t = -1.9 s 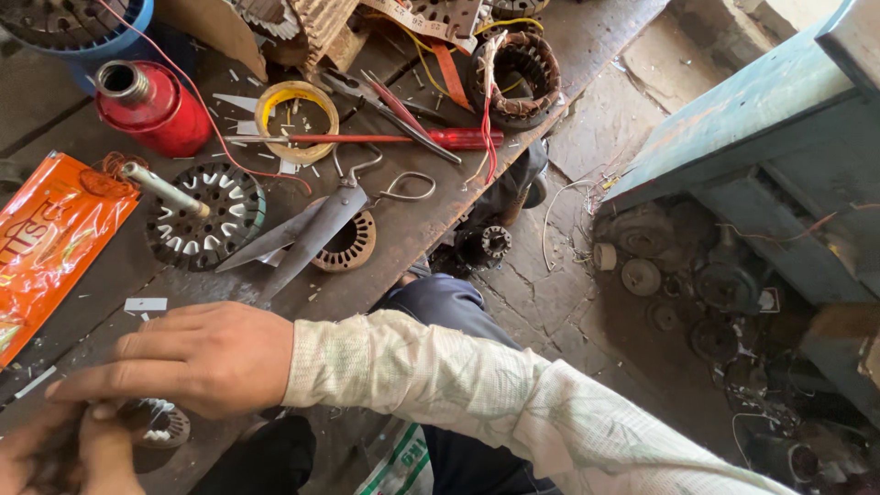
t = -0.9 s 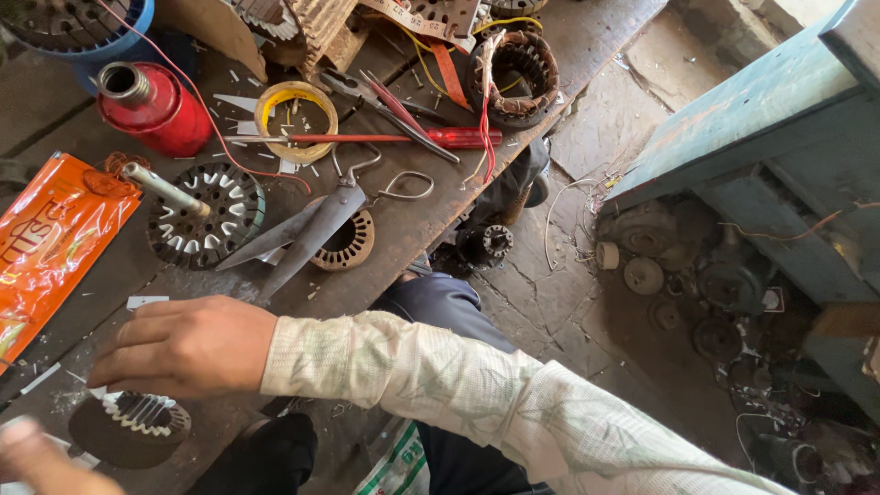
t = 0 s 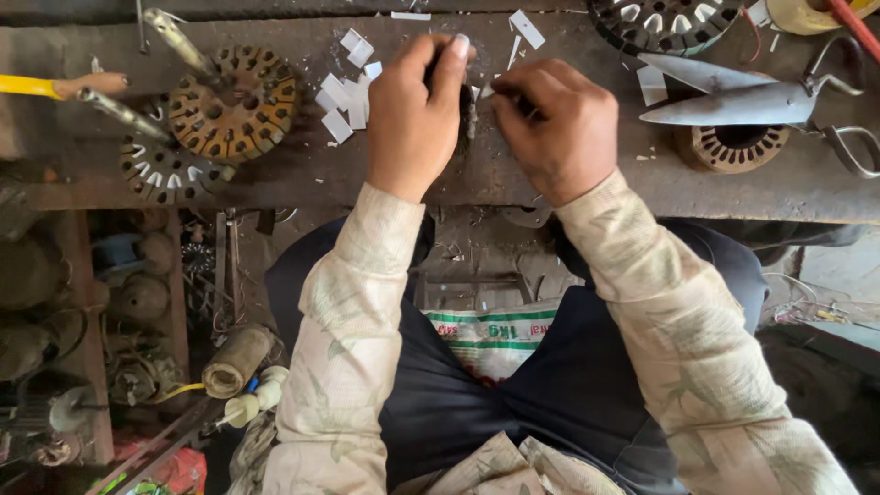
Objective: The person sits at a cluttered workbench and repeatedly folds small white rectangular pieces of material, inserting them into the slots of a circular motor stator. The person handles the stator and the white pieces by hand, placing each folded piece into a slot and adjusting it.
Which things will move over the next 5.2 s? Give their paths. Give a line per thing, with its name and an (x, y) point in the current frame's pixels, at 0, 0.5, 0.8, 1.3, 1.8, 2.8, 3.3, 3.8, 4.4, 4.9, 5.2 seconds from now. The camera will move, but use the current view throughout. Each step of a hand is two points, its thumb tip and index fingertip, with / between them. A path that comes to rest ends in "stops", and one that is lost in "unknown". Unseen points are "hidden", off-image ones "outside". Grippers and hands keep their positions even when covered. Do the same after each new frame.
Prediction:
small brown slotted motor stator: (461, 117) (470, 122) (475, 124) (484, 128) (498, 123) (494, 123) (513, 101) stops
small white insulation piece: hidden hidden hidden hidden hidden hidden (557, 51) (576, 66) (571, 74) (595, 67) (627, 62)
left hand: (461, 41)/(462, 50) (497, 42)/(490, 54) (497, 41)/(494, 59) (495, 40)/(503, 57) (500, 40)/(505, 53) (445, 59)/(435, 55) (546, 53)/(530, 35) (560, 69)/(560, 55) (566, 54)/(564, 53) (587, 45)/(582, 39) (600, 69)/(589, 73)
right hand: (503, 94)/(505, 75) (506, 110)/(505, 91) (507, 121)/(502, 104) (517, 107)/(517, 93) (527, 118)/(512, 95) (541, 88)/(543, 67) (572, 73)/(581, 32) (581, 72)/(601, 68) (591, 58)/(603, 47) (613, 60)/(630, 57) (617, 65)/(640, 45)

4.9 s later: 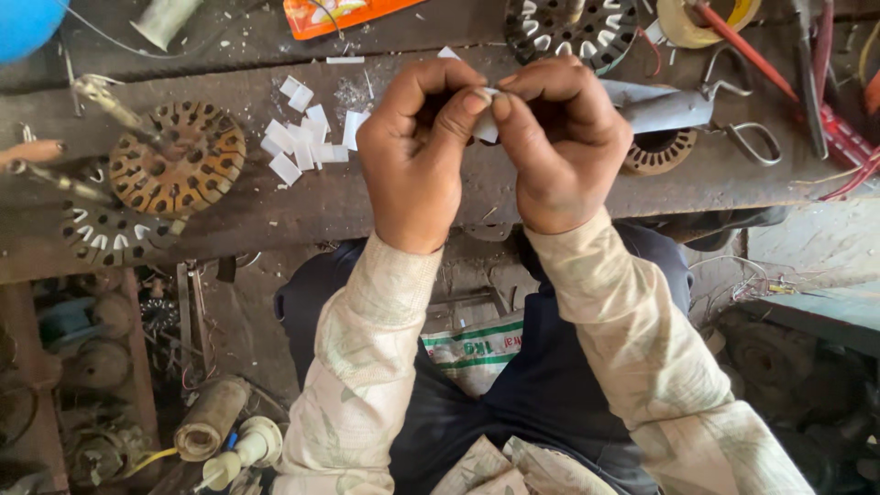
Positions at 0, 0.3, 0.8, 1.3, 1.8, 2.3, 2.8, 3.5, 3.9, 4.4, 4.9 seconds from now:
small white insulation piece: (487, 113) (511, 107) (497, 104) (507, 100) (492, 117) (504, 109) (501, 111) (542, 145) (548, 164) (521, 100) (527, 101)
left hand: (476, 96)/(472, 91) (491, 114)/(483, 118) (478, 91)/(476, 77) (498, 93)/(494, 79) (488, 102)/(483, 95) (492, 102)/(490, 84) (491, 97)/(490, 87) (534, 141)/(533, 136) (536, 138)/(542, 119) (530, 121)/(506, 65) (524, 115)/(512, 106)
right hand: (501, 106)/(514, 103) (503, 111)/(518, 93) (497, 134)/(521, 91) (516, 99)/(529, 60) (506, 114)/(516, 94) (517, 100)/(523, 87) (513, 104)/(525, 95) (533, 153)/(554, 148) (544, 143)/(566, 133) (541, 96)/(544, 90) (523, 108)/(522, 91)

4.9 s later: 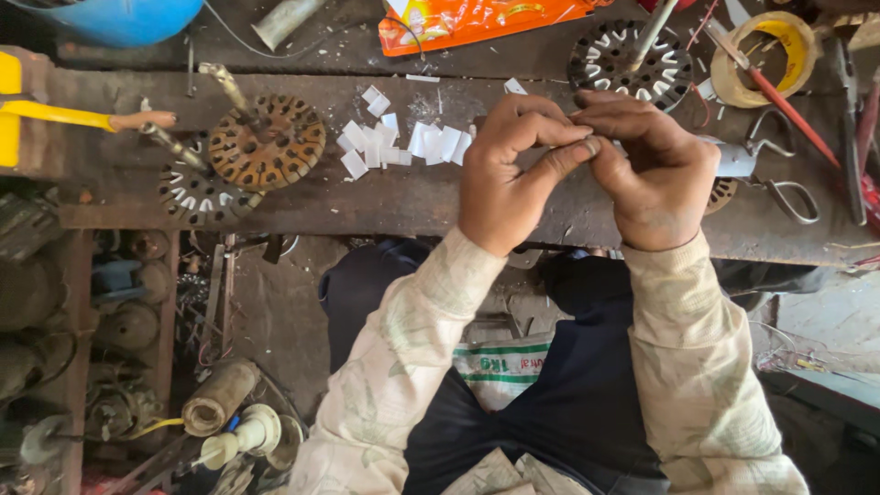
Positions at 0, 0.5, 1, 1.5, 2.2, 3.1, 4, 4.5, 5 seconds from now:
small white insulation piece: (591, 136) (588, 134) (594, 131) (589, 130) (583, 128) (597, 141) (592, 124) (557, 148) (542, 130)
left hand: (587, 148)/(577, 139) (575, 130)/(567, 134) (583, 132)/(577, 126) (594, 149)/(599, 133) (584, 124)/(569, 76) (594, 153)/(585, 148) (577, 129)/(568, 119) (536, 139)/(540, 134) (520, 113)/(495, 84)
right hand: (586, 142)/(588, 126) (600, 134)/(610, 134) (587, 141)/(600, 128) (610, 148)/(624, 146) (573, 137)/(598, 98) (593, 145)/(596, 146) (597, 122)/(606, 110) (551, 154)/(565, 124) (551, 139)/(557, 126)

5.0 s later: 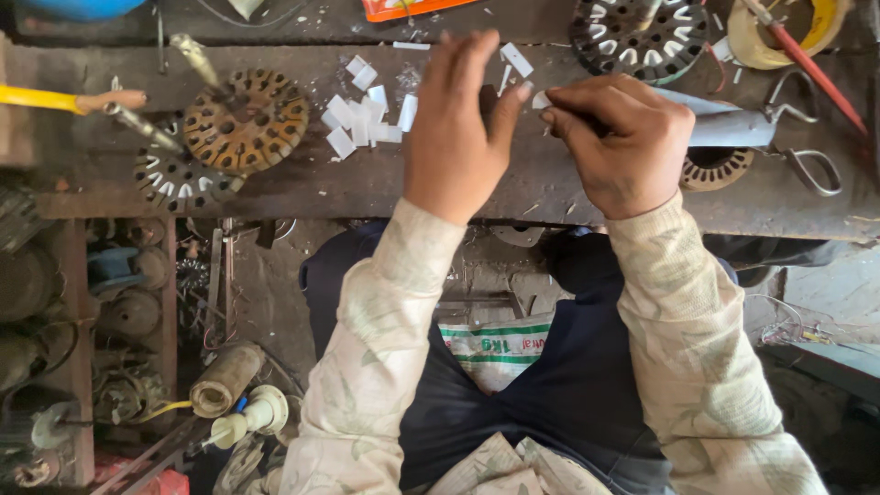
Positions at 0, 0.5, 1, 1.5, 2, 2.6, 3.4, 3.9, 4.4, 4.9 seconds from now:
small brown slotted motor stator: (488, 110) (478, 138) (477, 149) (479, 152) (477, 156) (463, 141) stops
small white insulation piece: (542, 100) (498, 102) (502, 108) (504, 105) hidden hidden hidden hidden hidden hidden
small white insulation piece: hidden hidden hidden hidden hidden hidden hidden (521, 118) (534, 121) (556, 116)
left hand: (517, 81)/(489, 50) (479, 95)/(477, 67) (492, 97)/(495, 70) (492, 94)/(499, 72) (510, 116)/(508, 82) (464, 90)/(464, 69) (445, 95)/(449, 83) (512, 115)/(513, 104) (525, 108)/(523, 102) (551, 115)/(549, 95)
right hand: (551, 110)/(559, 96) (502, 123)/(508, 109) (506, 134)/(508, 120) (506, 123)/(509, 116) (502, 112)/(513, 111) (534, 114)/(527, 98) (529, 122)/(532, 94) (527, 122)/(539, 96) (548, 120)/(555, 101) (573, 112)/(583, 103)

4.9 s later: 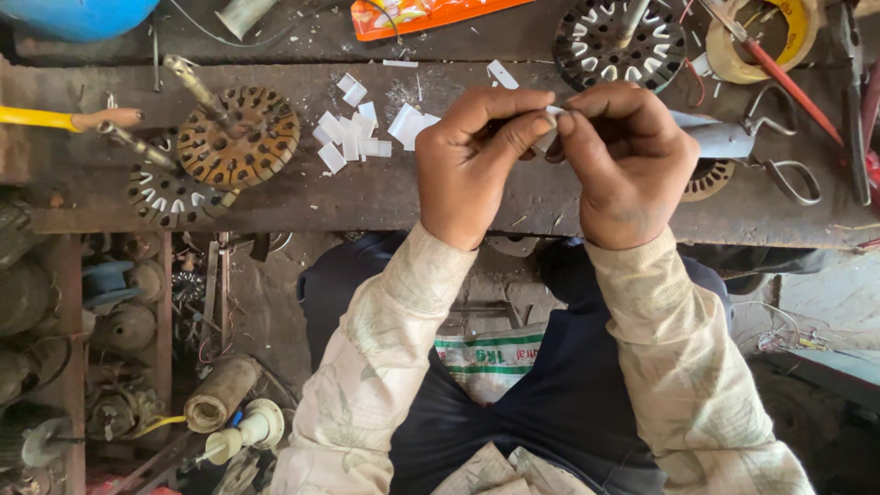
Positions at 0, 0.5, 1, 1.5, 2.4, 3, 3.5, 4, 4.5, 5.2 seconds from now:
small white insulation piece: (550, 124) (539, 114) (556, 135) (584, 115) (562, 125) (563, 124) (560, 139) (567, 151) (553, 126) (574, 128)
left hand: (545, 123)/(542, 103) (530, 115)/(532, 110) (546, 131)/(545, 126) (566, 126)/(556, 123) (549, 118)/(547, 112) (553, 117)/(554, 95) (553, 127)/(552, 123) (563, 142)/(556, 144) (567, 141)/(549, 99) (566, 145)/(555, 130)
right hand: (566, 120)/(575, 111) (554, 118)/(569, 110) (559, 136)/(573, 131) (597, 107)/(611, 92) (557, 137)/(583, 119) (581, 114)/(589, 108) (578, 129)/(589, 126) (575, 154)/(582, 156) (563, 120)/(582, 127) (564, 122)/(576, 102)

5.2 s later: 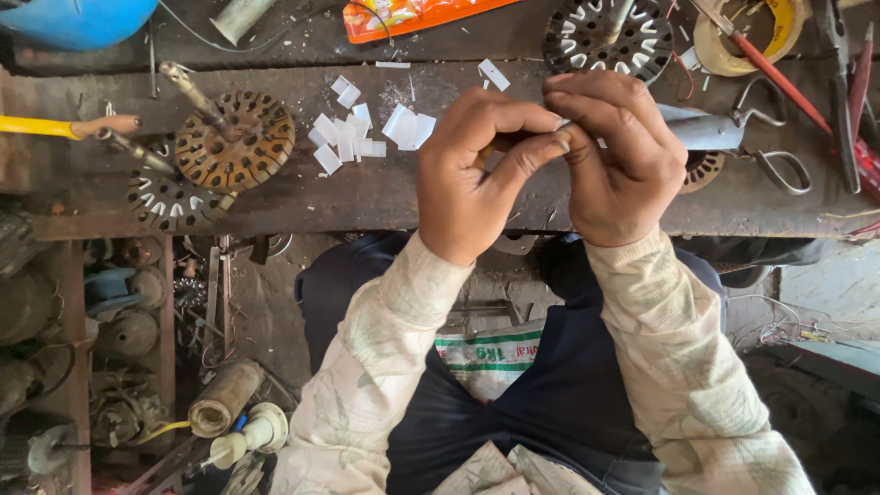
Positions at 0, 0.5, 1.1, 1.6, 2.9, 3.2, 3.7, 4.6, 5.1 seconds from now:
small brown slotted motor stator: (455, 121) (455, 121) (455, 121) (455, 121) (455, 121) (455, 121) (455, 121) (455, 121) (464, 142)
small white insulation piece: (562, 124) (556, 141) (549, 108) (533, 109) (551, 133) (548, 135) (570, 95) (506, 133) (482, 109)
left hand: (556, 141)/(544, 127) (551, 142)/(542, 142) (532, 114)/(519, 115) (510, 108)/(505, 99) (547, 133)/(536, 135) (529, 130)/(526, 137) (548, 106)/(534, 101) (489, 107)/(470, 91) (460, 88)/(465, 73)
right hand: (553, 118)/(563, 99) (555, 137)/(557, 119) (546, 128)/(550, 108) (552, 109)/(570, 62) (549, 132)/(555, 124) (559, 134)/(577, 134) (557, 101)/(572, 91) (519, 141)/(524, 124) (491, 128)/(493, 115)

